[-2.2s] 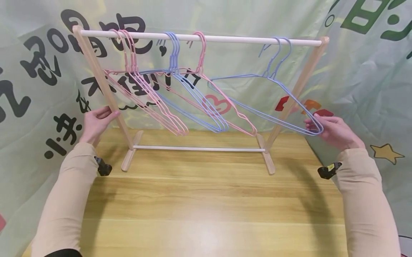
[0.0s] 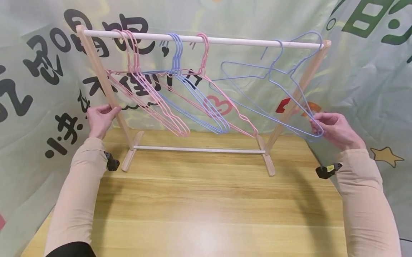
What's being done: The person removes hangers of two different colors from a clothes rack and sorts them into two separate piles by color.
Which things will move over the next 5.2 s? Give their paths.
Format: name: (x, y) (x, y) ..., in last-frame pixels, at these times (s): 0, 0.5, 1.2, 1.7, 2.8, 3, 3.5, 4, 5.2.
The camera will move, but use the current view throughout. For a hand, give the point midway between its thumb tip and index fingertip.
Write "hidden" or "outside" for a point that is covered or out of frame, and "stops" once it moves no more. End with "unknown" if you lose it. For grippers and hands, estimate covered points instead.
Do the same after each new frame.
blue wire hanger: (281, 91) (280, 103) (292, 120) (309, 132) (334, 134) (327, 138) (310, 158) hidden (298, 174)
right hand: (317, 123) (317, 135) (318, 157) (325, 170) (327, 180) (327, 183) (324, 191) unknown

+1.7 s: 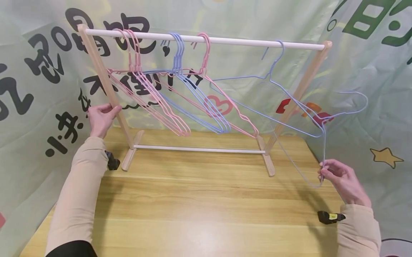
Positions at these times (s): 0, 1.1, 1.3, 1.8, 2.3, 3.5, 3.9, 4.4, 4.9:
blue wire hanger: (309, 132) (334, 134) (328, 138) (310, 158) hidden (298, 175) stops
blue wire hanger: (266, 96) (266, 96) (266, 96) (266, 96) (266, 96) (264, 97) (263, 98) (265, 97) (273, 91)
right hand: (325, 171) (327, 181) (327, 183) (323, 191) unknown

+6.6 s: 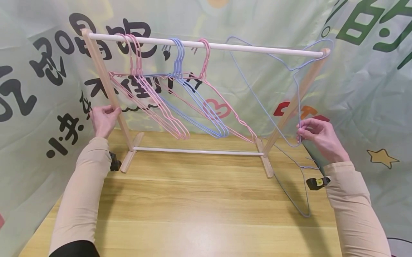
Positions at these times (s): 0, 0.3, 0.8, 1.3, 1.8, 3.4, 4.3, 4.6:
blue wire hanger: (278, 85) (279, 85) (282, 98) (290, 117) (313, 132) (295, 173) (295, 173) hidden
right hand: (302, 131) (303, 132) (304, 144) (307, 163) (315, 182) (298, 175) (240, 121) (245, 118)

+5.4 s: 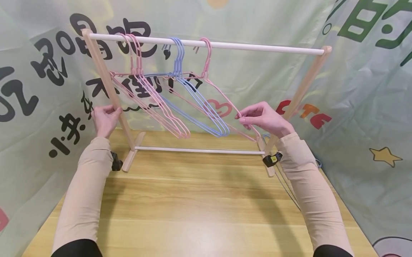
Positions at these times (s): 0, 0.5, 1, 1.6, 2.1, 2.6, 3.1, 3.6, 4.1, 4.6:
pink wire hanger: (209, 99) (212, 98) (215, 98) (219, 98) (220, 97) (221, 92) (224, 92) (231, 103) (224, 140) (206, 181)
right hand: (242, 121) (245, 116) (249, 116) (256, 113) (256, 113) (255, 112) (257, 115) (262, 129) (257, 160) (240, 185)

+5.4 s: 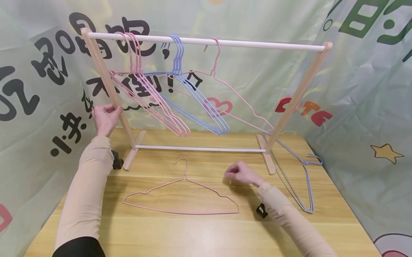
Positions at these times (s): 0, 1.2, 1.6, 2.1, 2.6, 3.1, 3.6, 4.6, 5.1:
pink wire hanger: (216, 96) (214, 97) (213, 97) (211, 97) (209, 95) (210, 91) (213, 88) (222, 97) (225, 119)
right hand: (229, 176) (253, 116) (251, 117) (248, 120) (246, 120) (248, 119) (248, 119) (255, 127) (258, 142)

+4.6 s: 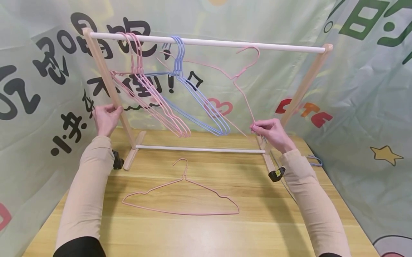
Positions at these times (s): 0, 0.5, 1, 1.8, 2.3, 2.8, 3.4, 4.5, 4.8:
pink wire hanger: (223, 98) (225, 119) (228, 138) (212, 171) (197, 187) (187, 194) stops
right hand: (255, 128) (258, 143) (263, 158) (253, 182) (242, 194) (230, 199) (229, 187) (219, 114) (220, 114)

